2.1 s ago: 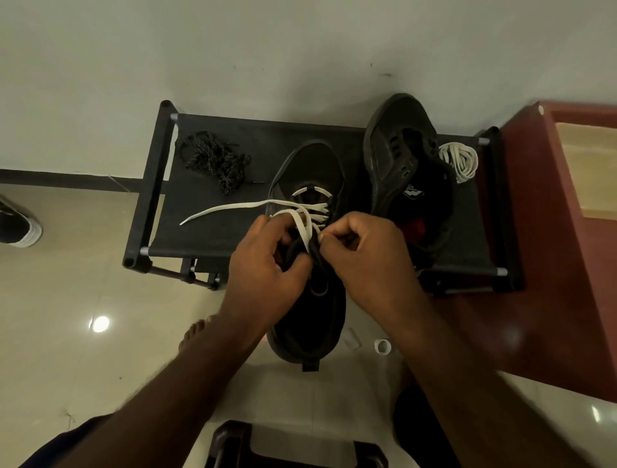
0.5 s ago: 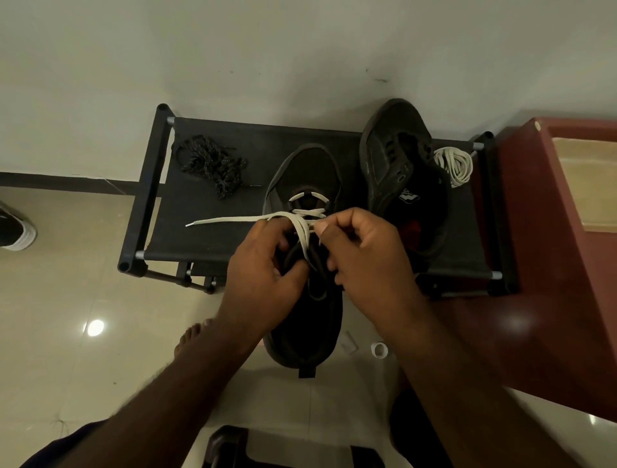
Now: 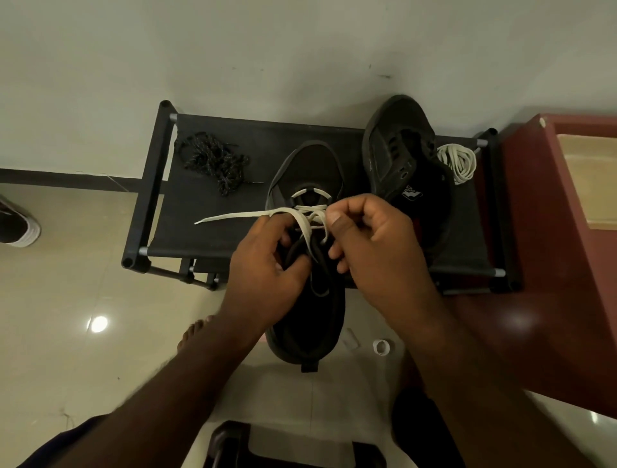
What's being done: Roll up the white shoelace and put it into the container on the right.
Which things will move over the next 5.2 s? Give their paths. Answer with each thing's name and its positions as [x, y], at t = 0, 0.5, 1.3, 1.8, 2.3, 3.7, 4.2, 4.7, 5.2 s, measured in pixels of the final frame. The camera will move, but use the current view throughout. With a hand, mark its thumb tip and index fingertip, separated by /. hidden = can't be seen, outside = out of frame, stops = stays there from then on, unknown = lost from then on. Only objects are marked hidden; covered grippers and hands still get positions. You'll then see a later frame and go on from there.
loose white shoelace: [307, 213] [309, 212] [317, 209] [315, 214] [315, 213] [293, 220] [307, 213] [310, 215] [305, 217]
left hand: [305, 252]/[305, 223] [307, 252]/[306, 228] [304, 251]/[306, 223] [306, 250]/[306, 230] [307, 249]/[306, 227] [210, 195]/[256, 199] [288, 228]/[295, 236] [308, 242]/[304, 228] [302, 235]/[303, 236]
right hand: [330, 215]/[324, 213] [316, 230]/[314, 229] [339, 201]/[334, 212] [316, 225]/[319, 229] [328, 215]/[327, 209] [316, 252]/[325, 201] [317, 257]/[323, 211] [317, 246]/[322, 227] [322, 257]/[321, 243]

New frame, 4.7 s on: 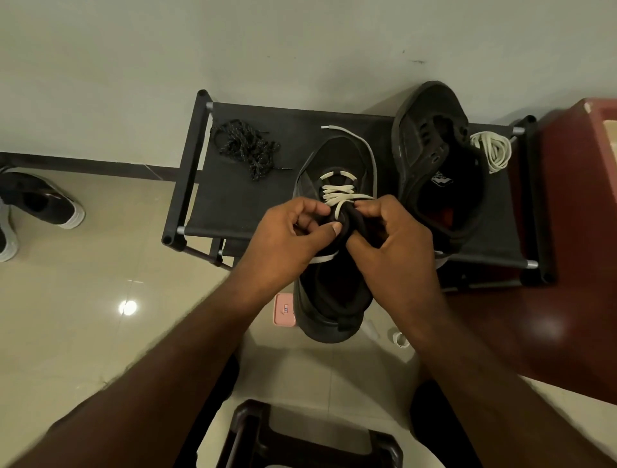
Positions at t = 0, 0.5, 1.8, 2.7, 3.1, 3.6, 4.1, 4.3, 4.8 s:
loose white shoelace: [338, 197] [334, 200] [331, 199] [331, 195] [326, 192] [318, 192] [326, 197] [328, 195] [304, 190]
left hand: [336, 224]/[332, 210] [330, 216]/[331, 218] [326, 218]/[329, 219] [327, 213]/[331, 211] [295, 182]/[299, 187] [240, 168]/[253, 174] [332, 214]/[330, 223] [313, 210]/[314, 228] [254, 186]/[237, 175]
right hand: [344, 227]/[350, 209] [349, 239]/[349, 225] [347, 239]/[353, 223] [346, 235]/[355, 221] [348, 238]/[354, 221] [347, 236]/[353, 219] [348, 241]/[353, 222] [350, 233]/[356, 219] [350, 232]/[356, 215]

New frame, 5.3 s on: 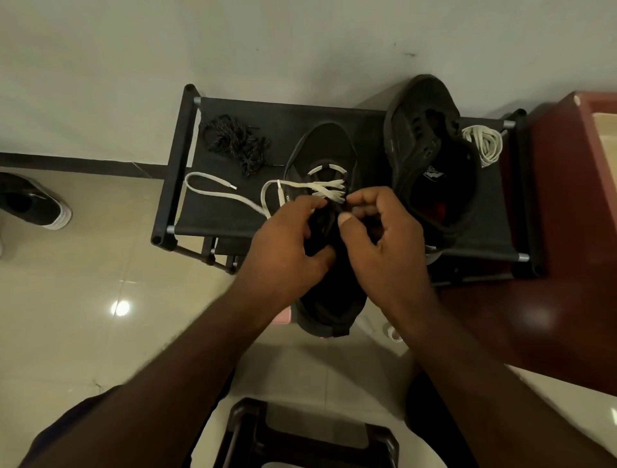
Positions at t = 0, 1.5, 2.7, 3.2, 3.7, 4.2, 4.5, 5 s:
loose white shoelace: [313, 189] [328, 195] [334, 199] [330, 201] [335, 202] [329, 200] [323, 196] [330, 200]
left hand: [337, 242]/[329, 197] [333, 253]/[325, 208] [327, 207]/[331, 187] [310, 197]/[317, 197] [325, 203]/[329, 198] [340, 208]/[336, 188] [294, 179]/[300, 181] [320, 207]/[320, 204]
right hand: [343, 212]/[346, 198] [372, 182]/[376, 201] [336, 257]/[344, 215] [336, 263]/[345, 217] [335, 264]/[344, 222] [337, 256]/[345, 217] stops

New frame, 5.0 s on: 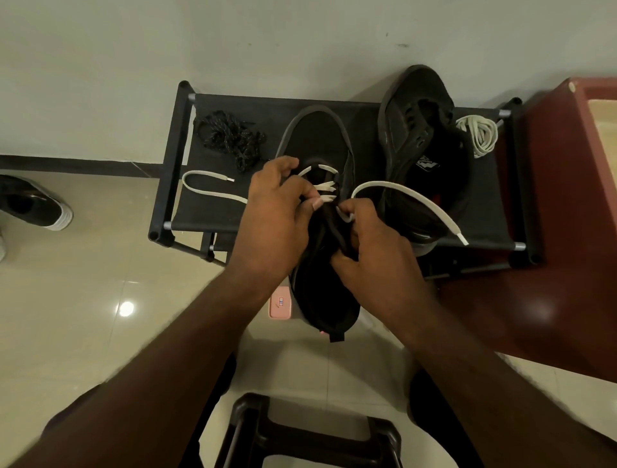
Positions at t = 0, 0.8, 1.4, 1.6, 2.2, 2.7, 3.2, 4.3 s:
loose white shoelace: [323, 192] [315, 188] [320, 190] [300, 187] [311, 192] [310, 191] [305, 203] [314, 201]
left hand: [313, 199]/[314, 197] [285, 170]/[293, 175] [304, 184]/[309, 185] [242, 162]/[255, 160] [313, 205]/[303, 208] [303, 192]/[289, 197] [317, 267]/[298, 252] [318, 261]/[305, 243]
right hand: [329, 249]/[336, 207] [331, 247]/[336, 209] [331, 248]/[334, 208] [331, 247]/[336, 206] [334, 241]/[339, 203] [336, 239]/[341, 203] [333, 231]/[337, 202] [347, 184]/[346, 183]

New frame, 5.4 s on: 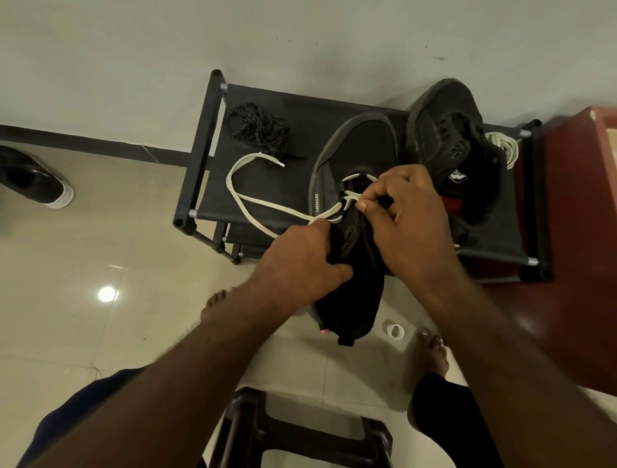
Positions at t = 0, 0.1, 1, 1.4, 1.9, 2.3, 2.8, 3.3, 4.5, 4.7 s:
loose white shoelace: [344, 201] [346, 201] [351, 198] [346, 201] [356, 196] [347, 200] [355, 195] [350, 197] [352, 195] [355, 195]
right hand: [363, 200]/[365, 201] [375, 187]/[376, 188] [386, 174]/[386, 180] [352, 205]/[350, 183] [412, 163]/[416, 159] [360, 198]/[362, 194] [409, 172]/[418, 154] [363, 196]/[363, 191] [373, 192]/[369, 196] [392, 178]/[387, 180]

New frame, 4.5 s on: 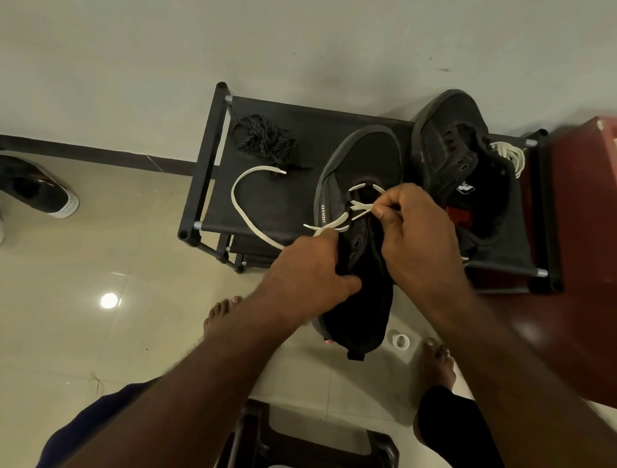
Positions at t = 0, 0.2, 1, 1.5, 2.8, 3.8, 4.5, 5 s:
loose white shoelace: [359, 207] [362, 208] [363, 208] [368, 201] [371, 197] [375, 188] [370, 196] [371, 198]
left hand: [357, 275]/[341, 253] [358, 276]/[342, 255] [358, 275]/[343, 254] [357, 270]/[339, 253] [355, 192]/[361, 192] [379, 202]/[375, 190] [360, 195]/[356, 197] [372, 200]/[366, 198]
right hand: [380, 204]/[376, 208] [399, 191]/[394, 192] [400, 194]/[391, 193] [446, 191]/[448, 169] [373, 253]/[372, 205] [364, 251]/[398, 193] stops

